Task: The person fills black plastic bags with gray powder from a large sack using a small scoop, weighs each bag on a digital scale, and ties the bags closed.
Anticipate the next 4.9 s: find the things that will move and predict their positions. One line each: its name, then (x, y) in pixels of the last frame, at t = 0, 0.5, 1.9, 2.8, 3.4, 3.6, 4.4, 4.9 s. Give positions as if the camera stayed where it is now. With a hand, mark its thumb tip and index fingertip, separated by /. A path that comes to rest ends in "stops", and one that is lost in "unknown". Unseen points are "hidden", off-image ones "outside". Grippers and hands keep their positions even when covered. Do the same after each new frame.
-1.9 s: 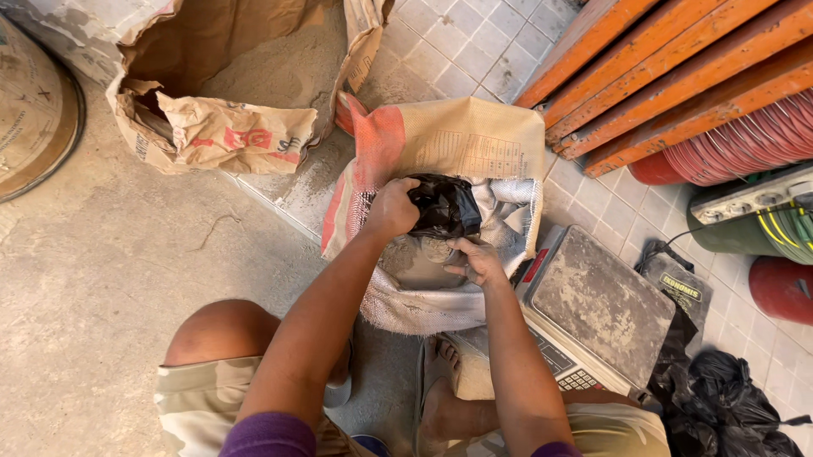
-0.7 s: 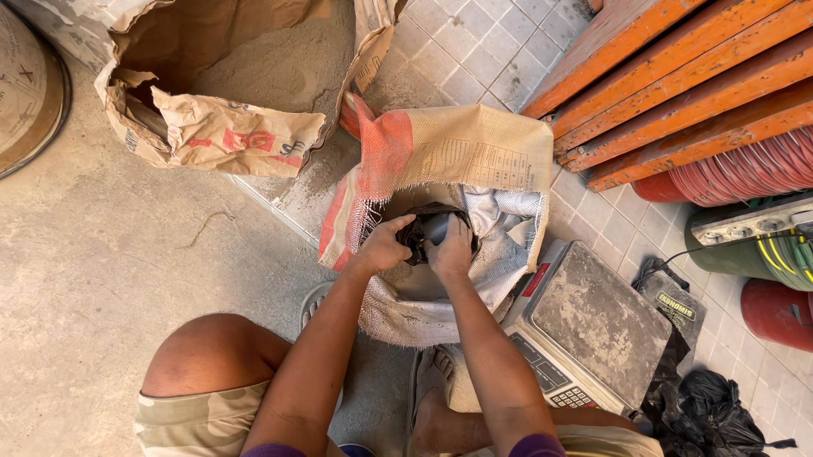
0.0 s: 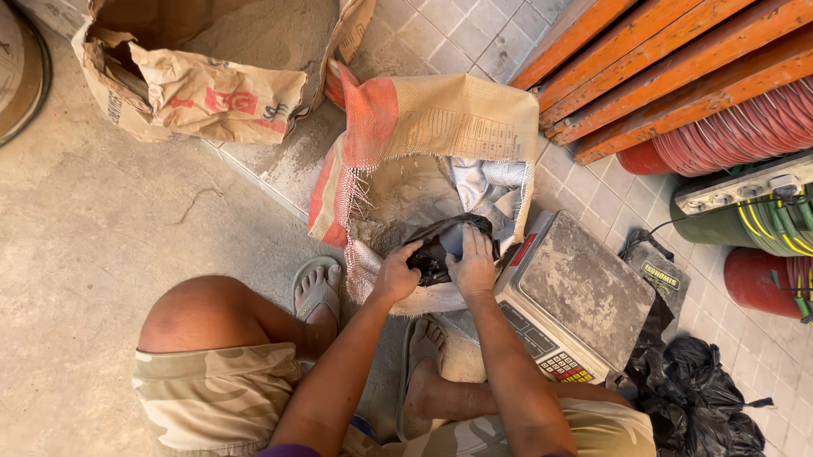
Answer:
small gray scoop cup: (455, 240) (443, 226) (385, 229) (446, 244) (435, 246) (441, 242) (463, 234) (459, 239)
black plastic bag: (442, 250) (443, 251) (452, 246) (434, 248) (435, 233) (438, 239) (438, 251) (437, 251)
left hand: (419, 269)/(423, 239) (417, 259)/(419, 250) (375, 242)/(375, 245) (415, 263)/(418, 247) (420, 256)/(420, 222) (418, 260)/(419, 227) (430, 256)/(420, 228) (422, 255)/(417, 245)
right hand: (453, 256)/(466, 223) (454, 219)/(470, 215) (376, 215)/(398, 211) (463, 246)/(456, 243) (425, 261)/(445, 230) (438, 260)/(450, 228) (461, 254)/(473, 224) (447, 257)/(471, 226)

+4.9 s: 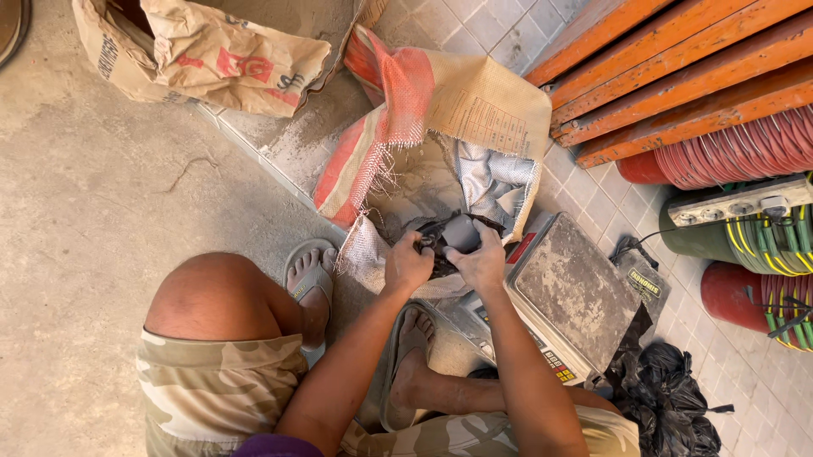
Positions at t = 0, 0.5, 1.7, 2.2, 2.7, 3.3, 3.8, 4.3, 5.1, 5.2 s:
small gray scoop cup: (461, 234) (443, 183) (377, 172) (393, 188) (452, 230) (443, 235) (479, 244) (472, 246) (422, 188) (416, 188)
black plastic bag: (440, 244) (437, 243) (437, 239) (437, 239) (433, 245) (442, 239) (459, 258) (452, 254) (453, 241) (453, 241)
left hand: (424, 246)/(419, 235) (412, 245)/(402, 231) (356, 189)/(362, 189) (378, 198)/(374, 188) (420, 246)/(415, 246) (439, 259)/(425, 259) (460, 293)/(443, 289) (454, 283)/(439, 283) (394, 244)/(370, 227) (380, 236)/(351, 226)
right hand: (447, 251)/(474, 222) (445, 177)/(470, 180) (363, 185)/(380, 156) (401, 186)/(412, 178) (464, 229)/(465, 228) (435, 249)/(445, 227) (476, 261)/(498, 232) (469, 266)/(477, 237) (408, 195)/(441, 171) (403, 194)/(437, 173)

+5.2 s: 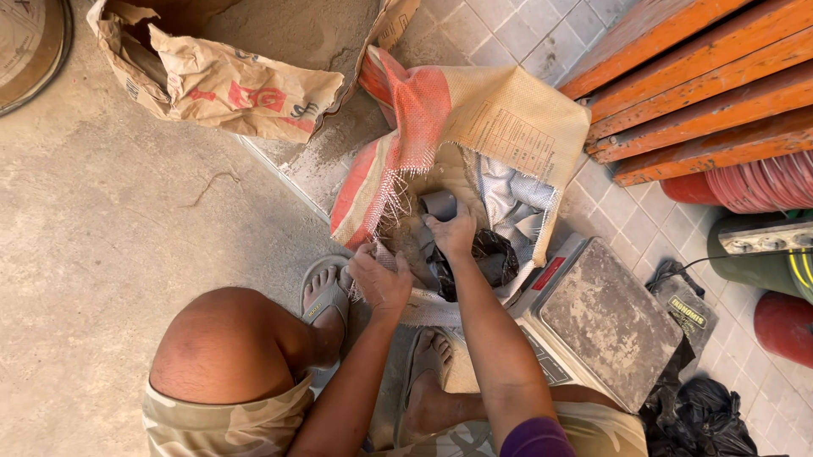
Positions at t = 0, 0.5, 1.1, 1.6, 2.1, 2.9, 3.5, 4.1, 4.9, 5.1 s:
small gray scoop cup: (440, 206) (420, 217) (405, 231) (457, 233) (482, 269) (512, 271) (462, 215) (422, 243) (410, 232) (460, 233)
black plastic bag: (476, 263) (476, 263) (476, 263) (476, 263) (487, 284) (484, 302) (449, 293) stops
left hand: (400, 256)/(371, 246) (379, 247)/(380, 256) (390, 243)/(390, 254) (456, 282)/(431, 268) (464, 281)/(465, 279) (466, 308)/(456, 319) (422, 276)/(396, 277) (403, 264)/(401, 274) (393, 269)/(388, 276) (410, 269)/(379, 268)
right hand: (426, 211)/(462, 190) (404, 228)/(431, 207) (403, 225)/(413, 218) (469, 235)/(472, 228) (489, 272)/(498, 258) (502, 292)/(529, 272) (447, 227)/(481, 207) (409, 257)/(436, 235) (419, 228)/(423, 223) (475, 232)/(477, 228)

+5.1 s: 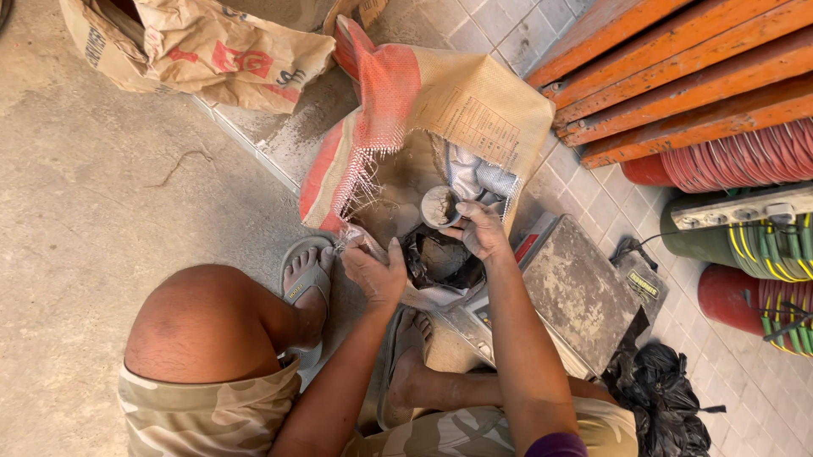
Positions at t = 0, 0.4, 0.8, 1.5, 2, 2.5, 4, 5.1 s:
small gray scoop cup: (441, 207) (465, 268) (456, 258) (451, 217) (397, 172) (368, 176) (465, 259) (439, 209)
left hand: (393, 243)/(362, 242) (420, 259)/(411, 254) (421, 250)/(419, 254) (399, 233)/(385, 228) (328, 204)/(305, 189) (343, 184)/(347, 195) (419, 243)/(411, 237) (421, 246)/(418, 254)
right hand: (455, 205)/(457, 201) (465, 252)/(469, 248) (443, 267)/(464, 239) (458, 208)/(480, 210) (384, 184)/(416, 173) (357, 188)/(371, 179) (448, 261)/(469, 236) (447, 217)/(468, 212)

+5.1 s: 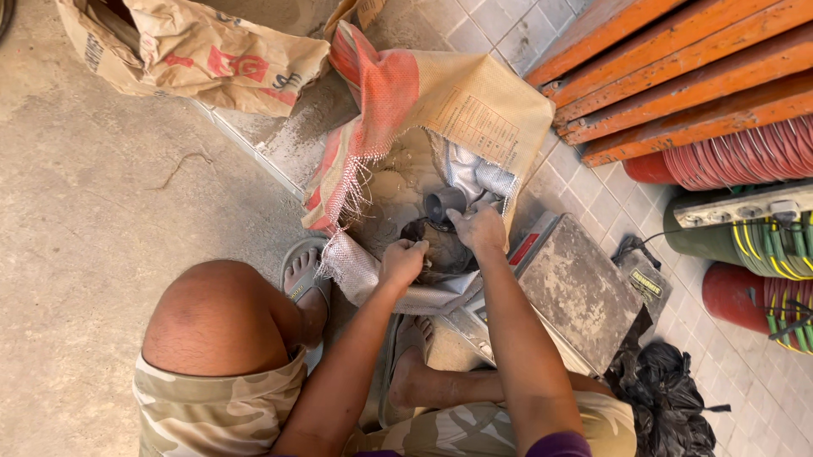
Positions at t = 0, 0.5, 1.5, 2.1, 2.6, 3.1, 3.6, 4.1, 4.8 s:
small gray scoop cup: (443, 206) (462, 222) (455, 196) (489, 204) (448, 246) (426, 236) (455, 223) (414, 168) (436, 237)
black plastic bag: (440, 250) (459, 252) (431, 239) (433, 246) (416, 251) (424, 255) (427, 249) (404, 239) (412, 249)
left hand: (425, 243)/(423, 252) (465, 239)/(462, 249) (423, 243)/(407, 223) (426, 238)/(415, 208) (427, 253)/(413, 224) (424, 213)/(417, 213) (414, 215)/(402, 227) (413, 259)/(419, 261) (427, 212)/(408, 211)
right hand: (450, 215)/(471, 210) (508, 234)/(510, 231) (433, 205)/(460, 186) (466, 219)/(510, 191) (431, 253)/(460, 242) (401, 227)/(413, 224) (474, 222)/(473, 216) (417, 186)/(430, 152) (415, 245)/(447, 234)

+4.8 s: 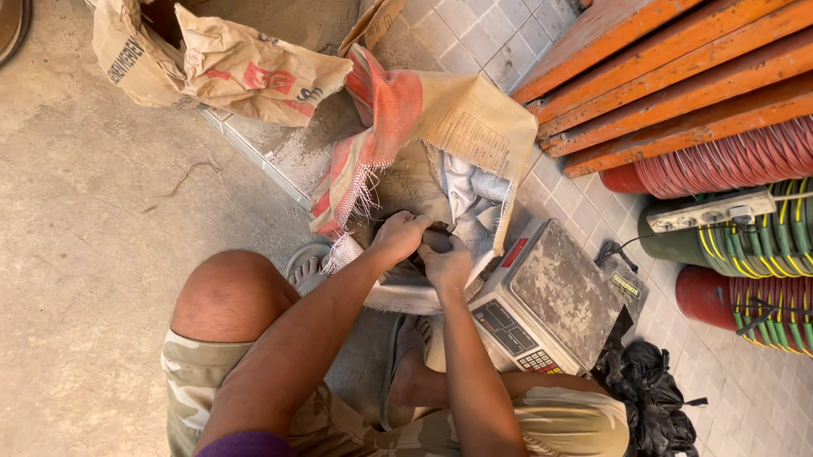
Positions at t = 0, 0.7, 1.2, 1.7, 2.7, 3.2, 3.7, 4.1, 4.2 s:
small gray scoop cup: (436, 240) (431, 235) (440, 232) (417, 237) (440, 204) stops
black plastic bag: (414, 251) (416, 257) (423, 246) (432, 246) (432, 251) (447, 253) (465, 252) (603, 301) (618, 310)
left hand: (431, 213)/(412, 215) (417, 193)/(416, 223) (430, 199)/(424, 226) (418, 193)/(416, 219) (436, 227)/(418, 213) (457, 215)/(451, 214) (485, 209)/(470, 204) (668, 286)/(629, 253) (675, 290)/(640, 256)
right hand: (415, 248)/(444, 238) (439, 232)/(442, 231) (430, 235)/(460, 228) (409, 221)/(423, 223) (448, 254)/(453, 260) (487, 237)/(479, 244) (503, 239)/(503, 242) (645, 307)/(647, 302) (664, 318)/(668, 316)

